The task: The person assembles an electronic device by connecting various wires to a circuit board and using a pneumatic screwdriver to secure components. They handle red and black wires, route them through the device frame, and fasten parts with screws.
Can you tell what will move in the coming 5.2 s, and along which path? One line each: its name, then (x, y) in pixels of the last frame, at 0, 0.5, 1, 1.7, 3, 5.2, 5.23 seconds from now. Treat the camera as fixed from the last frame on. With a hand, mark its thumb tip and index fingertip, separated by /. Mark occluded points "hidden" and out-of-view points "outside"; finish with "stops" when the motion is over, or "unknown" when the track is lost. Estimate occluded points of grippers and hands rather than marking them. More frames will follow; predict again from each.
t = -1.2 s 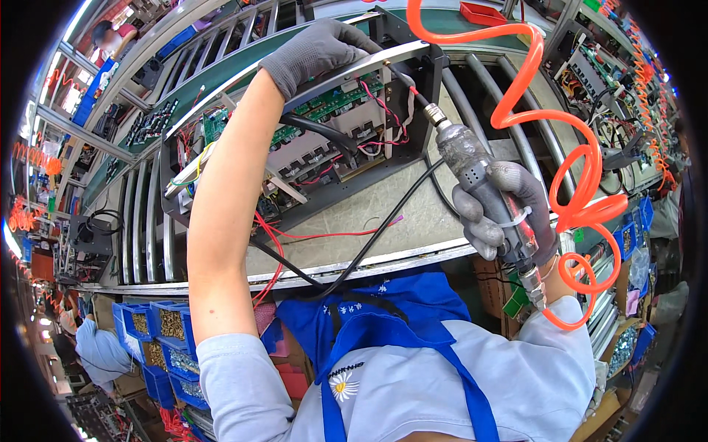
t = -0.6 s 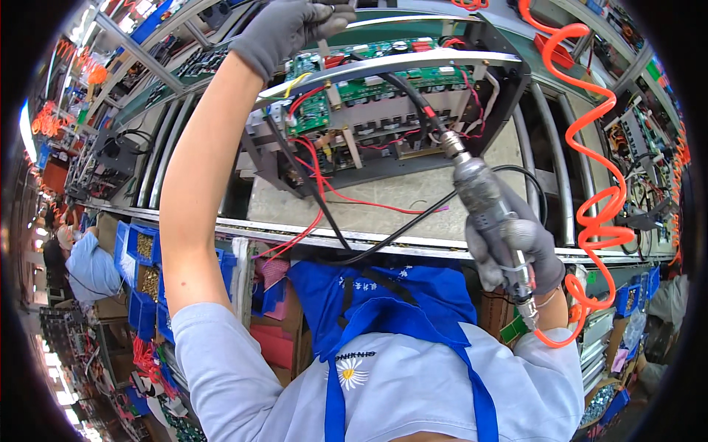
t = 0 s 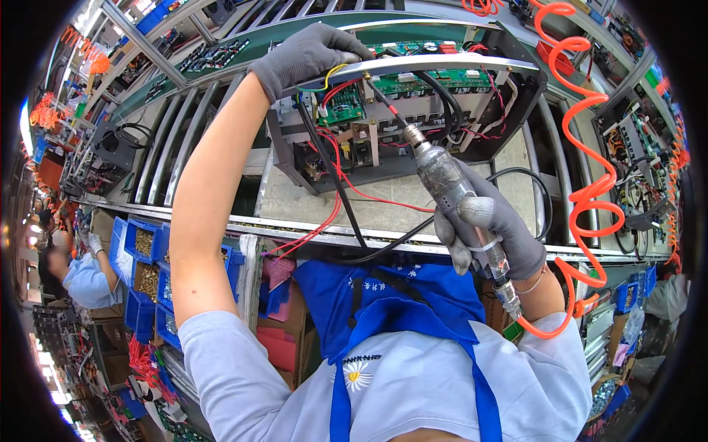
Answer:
pneumatic screwdriver with orange hose: (454, 201) (443, 209) (422, 216) (408, 211) (577, 262) hidden hidden
black power cable: (420, 227) (420, 227) (420, 227) (420, 227) (420, 227) (447, 125) (445, 119)
left hand: (359, 63)/(366, 56) (365, 65)/(365, 60) (367, 67)/(374, 58) (350, 63)/(368, 54) (352, 263)/(320, 243) (407, 129)/(431, 132) (408, 129)/(433, 130)
right hand: (471, 208)/(432, 169) (476, 188)/(419, 187) (470, 191)/(405, 187) (445, 186)/(396, 191) (579, 257)/(576, 254) (517, 38)/(506, 32) (521, 40)/(511, 35)

